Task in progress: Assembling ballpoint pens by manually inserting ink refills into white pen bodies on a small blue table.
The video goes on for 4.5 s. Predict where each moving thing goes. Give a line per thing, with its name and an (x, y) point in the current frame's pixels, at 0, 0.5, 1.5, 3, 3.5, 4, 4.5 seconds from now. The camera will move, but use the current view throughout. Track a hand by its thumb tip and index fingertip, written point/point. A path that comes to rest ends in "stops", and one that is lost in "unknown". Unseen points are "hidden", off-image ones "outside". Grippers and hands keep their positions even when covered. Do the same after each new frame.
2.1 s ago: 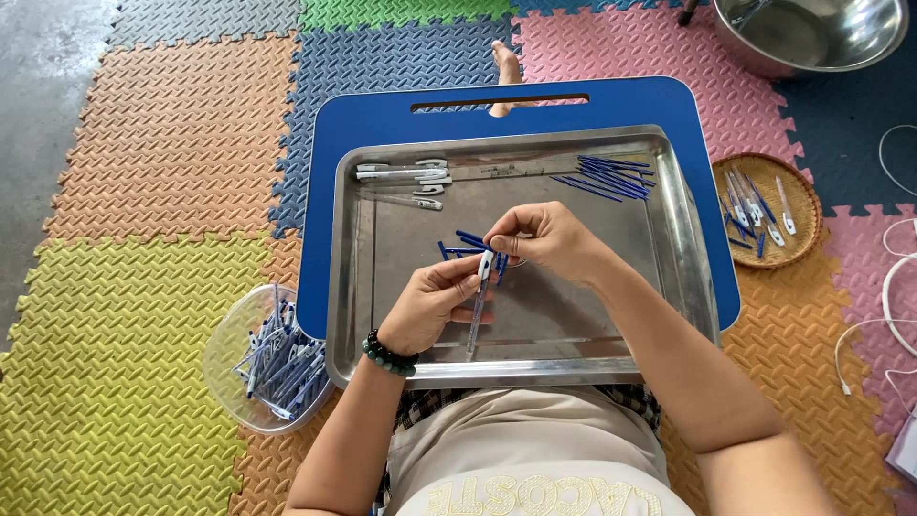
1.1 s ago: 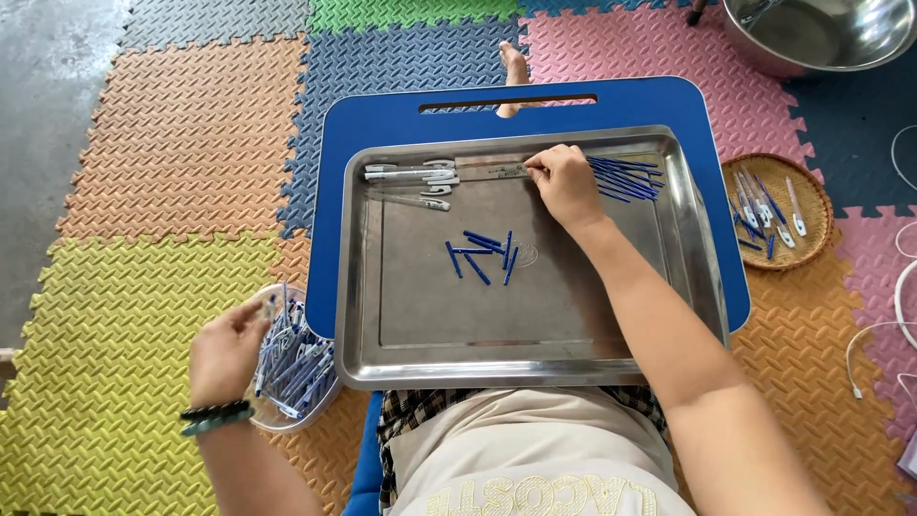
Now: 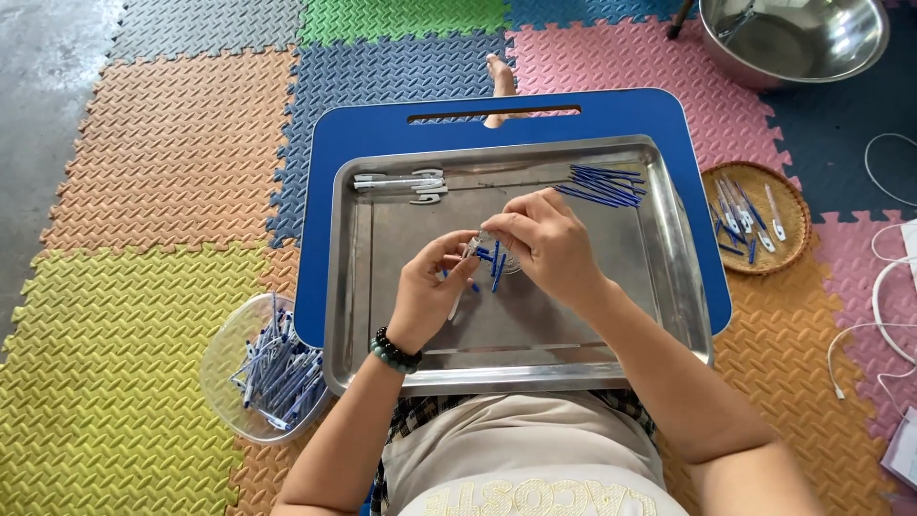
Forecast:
clear pen body with white clip: (463, 277) (466, 273) (458, 294) (459, 298) (465, 297) (471, 300) (466, 294)
blue pen plunger: (496, 258) (496, 258) (496, 258) (495, 253) (481, 247) stops
left hand: (479, 260)/(476, 232) (481, 271)/(478, 244) (462, 281)/(461, 248) (462, 290)/(460, 239) (469, 290)/(467, 249) (474, 298)/(475, 261) (472, 293)/(471, 256)
right hand: (492, 227)/(489, 227) (482, 246)/(482, 244) (587, 205)/(590, 208) (500, 246)/(496, 237) (488, 249)/(492, 241) (488, 229)/(488, 222) (481, 244)/(479, 246)

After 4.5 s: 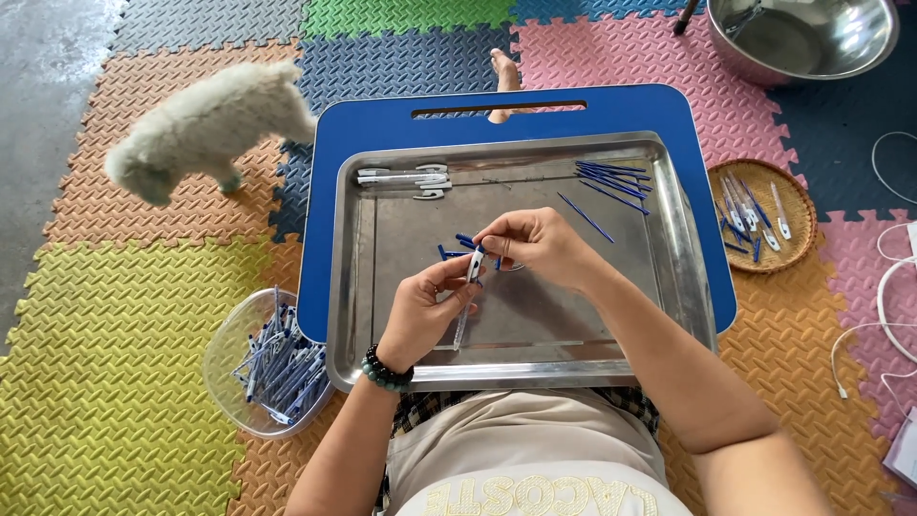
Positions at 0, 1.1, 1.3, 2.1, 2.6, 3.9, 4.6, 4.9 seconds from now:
clear pen body with white clip: (467, 291) (467, 276) (455, 269) hidden hidden hidden hidden hidden
clear pen body with white clip: hidden hidden hidden (396, 173) (407, 195) (466, 258) (464, 275) (468, 277)
blue ink refill: (586, 218) (586, 218) (586, 218) (586, 218) (586, 218) (586, 218) (543, 215) (501, 226)
small metal spring: hidden hidden hidden hidden (505, 211) (479, 232) hidden hidden
left hand: (473, 290)/(472, 253) (461, 300)/(469, 278) (446, 298)/(456, 276) (397, 196)/(403, 163) (416, 207)/(388, 172) (468, 267)/(466, 262) (467, 277)/(456, 230) (469, 287)/(466, 239)
right hand: (483, 241)/(481, 243) (488, 238)/(483, 236) (486, 229)/(478, 227) (493, 232)/(501, 229) (506, 216)/(506, 205) (487, 234)/(484, 228) (557, 222)/(556, 218) (521, 215)/(523, 215)

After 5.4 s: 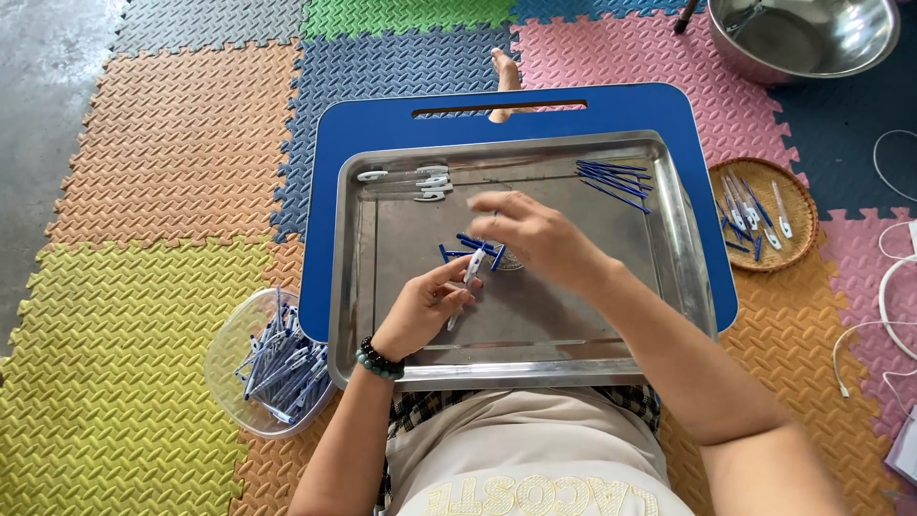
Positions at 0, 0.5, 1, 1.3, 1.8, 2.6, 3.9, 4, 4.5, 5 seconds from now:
clear pen body with white clip: (467, 284) (456, 277) (471, 278) (470, 279) (473, 282) (468, 286) (251, 291) (251, 319) hidden hidden
clear pen body with white clip: hidden hidden hidden hidden hidden hidden (415, 181) (415, 181) (423, 190) (475, 265)
blue pen plunger: (499, 257) (497, 249) (490, 225) (486, 230) (489, 238) (484, 243) hidden hidden hidden hidden
small metal spring: hidden hidden hidden hidden hidden hidden hidden hidden (547, 217) (499, 212)
left hand: (464, 298)/(473, 254) (457, 285)/(456, 246) (472, 293)/(475, 250) (471, 293)/(474, 249) (472, 295)/(477, 254) (467, 294)/(470, 267) (245, 315)/(247, 299) (246, 337)/(239, 325) (419, 211)/(420, 193) (469, 263)/(478, 242)
right hand: (487, 230)/(467, 231) (499, 247)/(499, 240) (493, 220)/(502, 202) (491, 215)/(496, 206) (493, 224)/(496, 215) (484, 235)/(491, 239) (456, 340)/(460, 333) (461, 352)/(461, 340) (553, 232)/(554, 231) (501, 217)/(508, 203)

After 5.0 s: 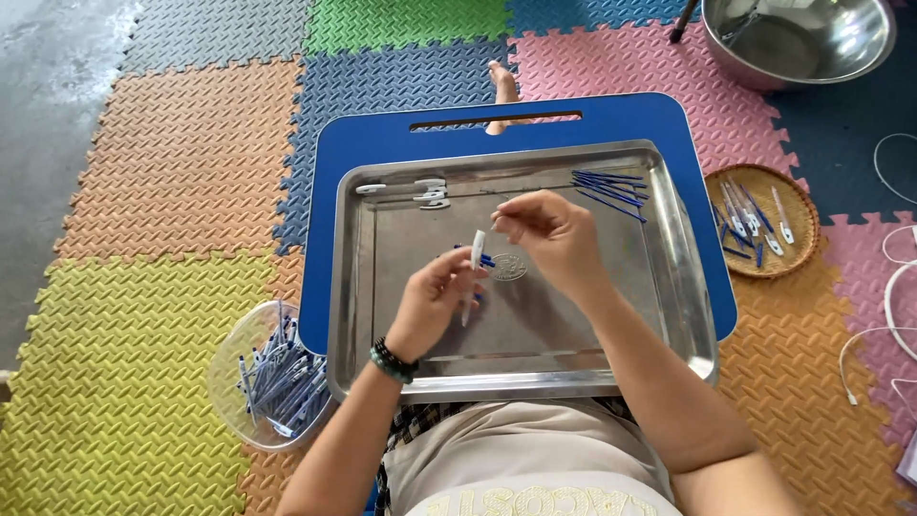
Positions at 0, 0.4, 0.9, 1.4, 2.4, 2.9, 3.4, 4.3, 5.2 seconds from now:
clear pen body with white clip: (471, 272) (471, 285) (450, 286) (455, 289) (424, 273) (461, 289) stops
blue ink refill: (612, 206) (612, 206) (592, 204) (491, 246) hidden hidden hidden hidden hidden
blue pen plunger: hidden hidden hidden hidden hidden (483, 220) (481, 236) (480, 244) (474, 243)
small metal spring: (494, 221) (483, 243) hidden hidden hidden hidden hidden hidden hidden
left hand: (466, 271)/(474, 250) (468, 286)/(477, 263) (448, 279)/(454, 256) (456, 285)/(461, 258) (418, 268)/(417, 243) (460, 285)/(464, 259) stops
right hand: (496, 226)/(503, 211) (487, 249)/(491, 241) (603, 210)/(605, 208) (507, 241)/(506, 243) (466, 260)/(474, 253) (481, 238)/(479, 199) (480, 228)/(482, 214) (486, 228)/(485, 226) (480, 228)/(477, 222)

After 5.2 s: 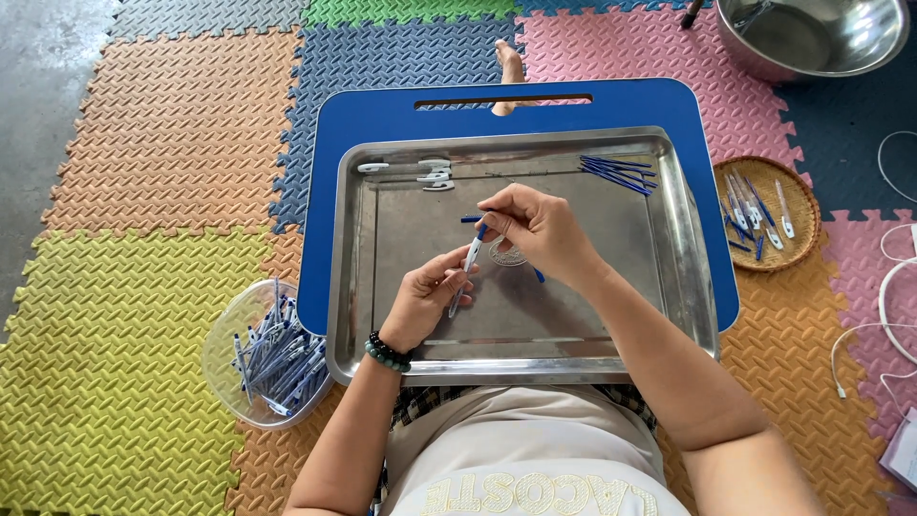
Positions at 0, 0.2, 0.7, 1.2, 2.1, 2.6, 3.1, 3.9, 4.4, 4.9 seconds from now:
clear pen body with white clip: (464, 275) (465, 276) (464, 272) (468, 270) (423, 252) hidden hidden hidden hidden hidden
clear pen body with white clip: (394, 166) (394, 166) (394, 166) (394, 166) (394, 166) (394, 166) (397, 163) (458, 250) (484, 278) (478, 283)
small metal spring: hidden hidden hidden hidden hidden (535, 172) (545, 191) (487, 245) (490, 233) hidden
left hand: (463, 274)/(469, 245) (463, 273)/(469, 244) (461, 273)/(468, 256) (462, 275)/(468, 261) (414, 263)/(423, 246) (274, 248)/(267, 228) (389, 174)/(398, 169) (464, 239)/(455, 221) (490, 276)/(489, 250) (485, 274)/(483, 234)
right hand: (487, 216)/(484, 209) (486, 217)/(477, 212) (484, 227)/(498, 242) (490, 226)/(510, 248) (511, 191)/(510, 214) (537, 176)/(538, 170) (551, 194)/(546, 188) (488, 255)/(488, 241) (490, 230)/(498, 217) (533, 227)/(523, 215)

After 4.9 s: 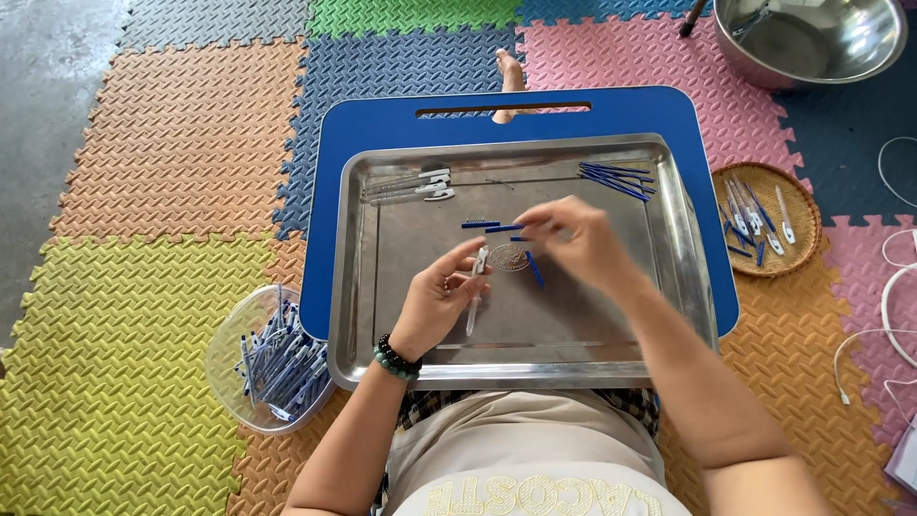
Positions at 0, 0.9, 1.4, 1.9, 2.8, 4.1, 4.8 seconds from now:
clear pen body with white clip: (476, 288) (469, 292) (468, 295) (476, 297) (468, 296) (474, 277) (445, 265)
blue ink refill: hidden (594, 198) (508, 248) hidden hidden hidden hidden
blue pen plunger: (524, 239) (524, 239) (524, 239) (513, 245) (492, 254) (495, 233) hidden
left hand: (484, 280)/(482, 240) (474, 282)/(473, 244) (473, 288)/(476, 247) (481, 297)/(488, 254) (477, 290)/(480, 256) (471, 290)/(477, 272) (438, 287)/(444, 269)
right hand: (531, 234)/(521, 223) (615, 209)/(620, 205) (534, 241)/(530, 241) (508, 245)/(485, 251) (502, 253)/(500, 249) (501, 226)/(500, 231) (509, 219)/(503, 212)

